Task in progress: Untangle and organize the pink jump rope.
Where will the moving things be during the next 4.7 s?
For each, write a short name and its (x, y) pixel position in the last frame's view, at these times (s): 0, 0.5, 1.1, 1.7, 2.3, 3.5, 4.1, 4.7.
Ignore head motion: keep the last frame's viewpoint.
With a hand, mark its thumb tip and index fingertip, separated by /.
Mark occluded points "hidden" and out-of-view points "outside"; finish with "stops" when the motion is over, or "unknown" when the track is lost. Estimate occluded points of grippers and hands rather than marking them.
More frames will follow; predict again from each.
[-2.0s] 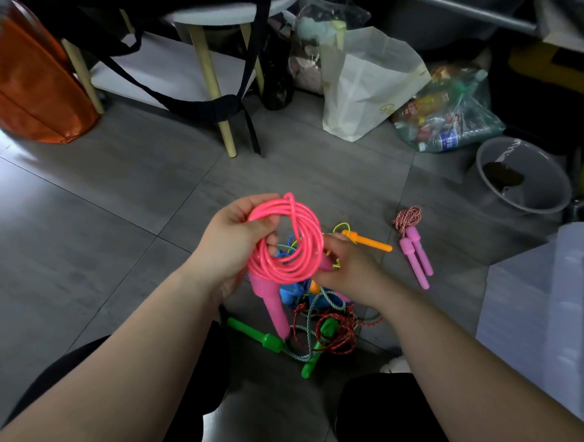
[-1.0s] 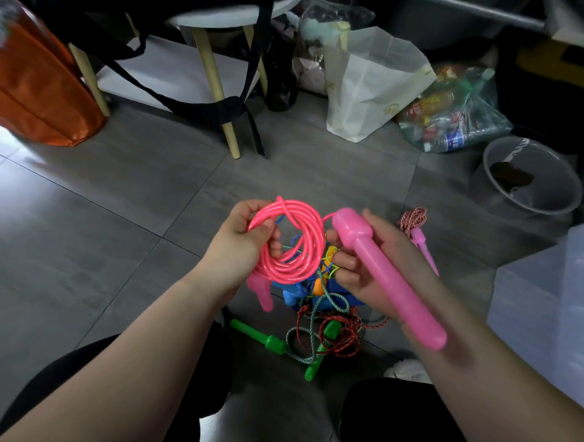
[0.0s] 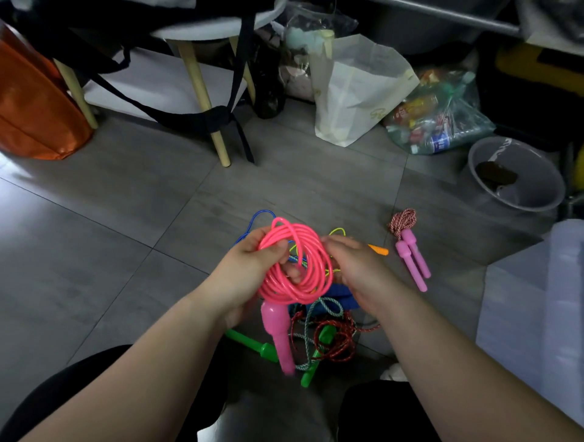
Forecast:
pink plastic jump rope: (295, 269) (288, 264) (270, 251) (270, 252) (266, 242) (251, 230) (261, 245) (263, 236)
left hand: (288, 240)/(288, 249) (279, 230)/(279, 251) (251, 218)/(256, 225) (251, 227)/(253, 240) (253, 207)/(261, 216) (247, 217)/(246, 199) (264, 223)/(259, 208) (264, 215)/(263, 205)
right hand: (316, 237)/(309, 250) (281, 298)/(270, 264) (314, 258)/(316, 280) (318, 257)/(322, 262) (252, 302)/(252, 283) (261, 255)/(265, 240) (292, 237)/(285, 239) (240, 298)/(243, 289)

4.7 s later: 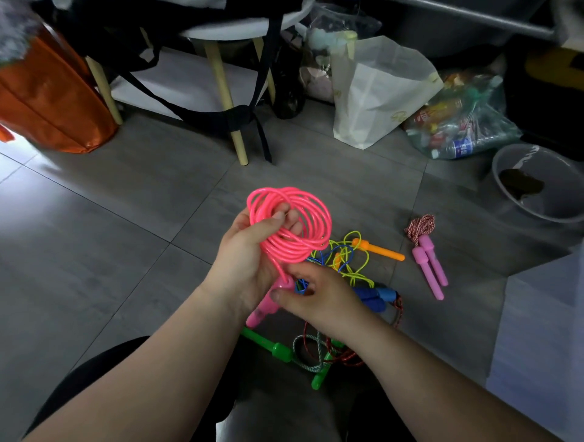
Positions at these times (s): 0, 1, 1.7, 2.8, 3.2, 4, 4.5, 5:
pink plastic jump rope: (288, 237) (288, 232) (308, 245) (312, 239) (309, 241) (308, 266) (316, 273) (318, 249)
left hand: (290, 215)/(290, 206) (283, 235)/(275, 193) (290, 260)/(306, 212) (324, 247)/(303, 202) (304, 242)/(298, 206) (321, 247)/(313, 225) (325, 254)/(329, 239) (301, 211)/(307, 233)
right hand: (264, 297)/(265, 288) (290, 282)/(310, 274) (336, 263)/(331, 243) (312, 238)/(326, 218) (312, 240)/(317, 222) (308, 292)/(293, 259) (300, 285)/(304, 285) (296, 278)/(293, 258)

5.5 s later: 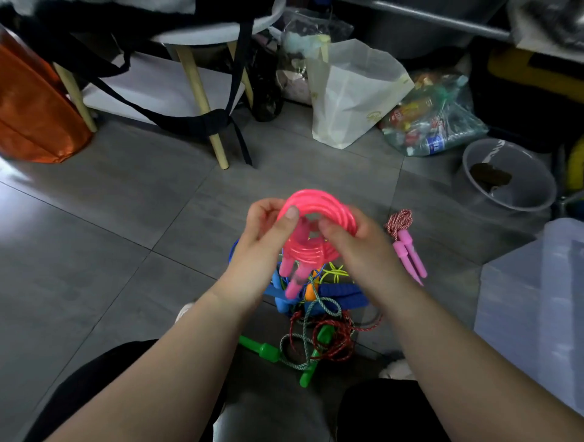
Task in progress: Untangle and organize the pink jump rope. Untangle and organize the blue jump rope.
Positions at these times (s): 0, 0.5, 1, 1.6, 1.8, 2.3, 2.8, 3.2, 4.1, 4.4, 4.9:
pink plastic jump rope: (311, 239) (362, 278) (416, 249) (423, 263) (431, 263) (438, 269) stops
blue plastic jump rope: (278, 292) (278, 292) (278, 292) (278, 292) (278, 292) (278, 292) (278, 292) (278, 292) (290, 239) (281, 235) (249, 268)
left hand: (312, 208)/(295, 210) (407, 304)/(402, 288) (419, 242)/(429, 246) (420, 268)/(417, 263) (394, 283)/(394, 281) (372, 274)/(373, 271) (315, 286)/(315, 277) (283, 296)/(279, 264) (254, 269)/(247, 271) (230, 256)/(225, 260) (230, 246)/(248, 245)
right hand: (312, 217)/(307, 216) (356, 211)/(351, 218) (418, 243)/(415, 235) (421, 256)/(419, 254) (436, 257)/(433, 257) (448, 257)/(445, 253) (394, 265)/(389, 264) (327, 295)/(323, 279) (281, 321)/(283, 330) (284, 303)/(283, 298) (303, 232)/(304, 234)

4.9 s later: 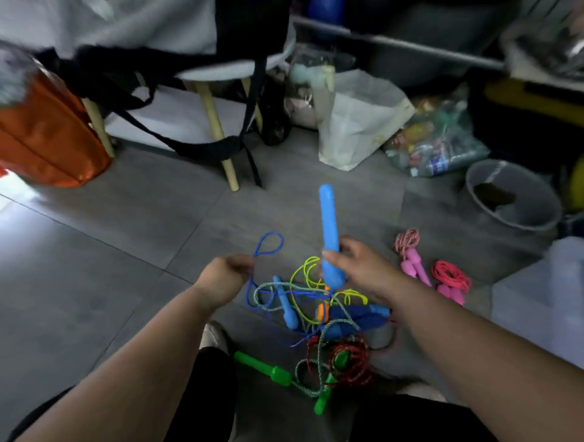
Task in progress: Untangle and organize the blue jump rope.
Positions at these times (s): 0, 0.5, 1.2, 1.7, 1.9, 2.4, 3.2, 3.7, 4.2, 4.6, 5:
blue plastic jump rope: (306, 287) (350, 248) (381, 229) (374, 256) (350, 265) (333, 271) (284, 304) (297, 294) (286, 292) (286, 298) (286, 302)
left hand: (248, 266)/(265, 265) (345, 343)/(347, 365) unknown

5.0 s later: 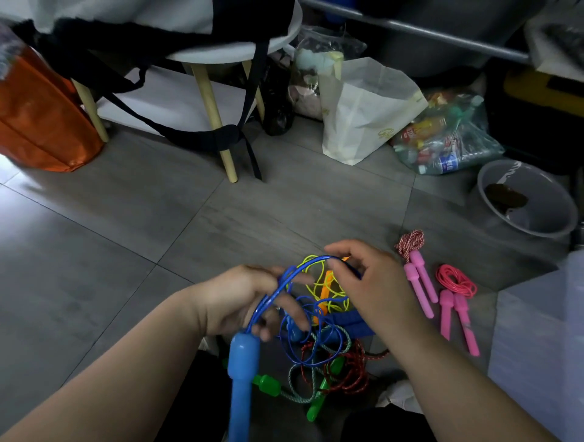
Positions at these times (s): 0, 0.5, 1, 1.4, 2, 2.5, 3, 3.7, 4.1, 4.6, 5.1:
blue plastic jump rope: (278, 314) (280, 303) (253, 284) (279, 314) (280, 291) (249, 271) (276, 321) (258, 270) (253, 272) (282, 306) (270, 275)
left hand: (296, 299)/(319, 287) (270, 236)/(288, 214) (226, 203)/(222, 176) (310, 276)/(316, 288) (288, 231)/(305, 232) (249, 239)/(245, 187) (263, 340)/(295, 331) (260, 224)/(265, 197) (253, 225)/(257, 195) (291, 303)/(310, 303) (264, 238)/(289, 226)
right hand: (327, 255)/(319, 248) (313, 275)/(315, 289) (296, 283)/(283, 282) (314, 266)/(306, 263) (318, 261)/(311, 258) (290, 297)/(281, 304) (317, 286)/(291, 261) (312, 268)/(318, 279) (288, 296)/(265, 290) (306, 269)/(316, 262) (333, 245)/(332, 253)

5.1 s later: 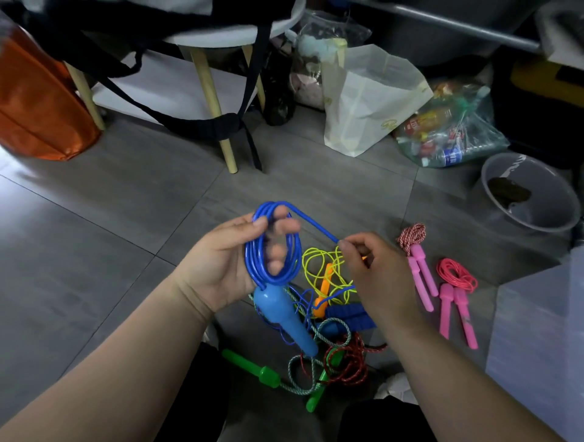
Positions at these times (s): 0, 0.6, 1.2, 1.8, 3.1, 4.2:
blue plastic jump rope: (274, 269) (239, 253) (281, 299) (256, 243) (239, 254) (266, 291)
left hand: (269, 231)/(295, 219) (234, 206)/(224, 177) (299, 248)/(317, 300) (263, 213)/(278, 181) (215, 216)/(264, 205) (264, 277)/(289, 289)
right hand: (338, 238)/(336, 246) (309, 291)/(303, 287) (330, 258)/(323, 253) (332, 271)/(333, 269) (286, 286)/(275, 275) (312, 258)/(314, 249)

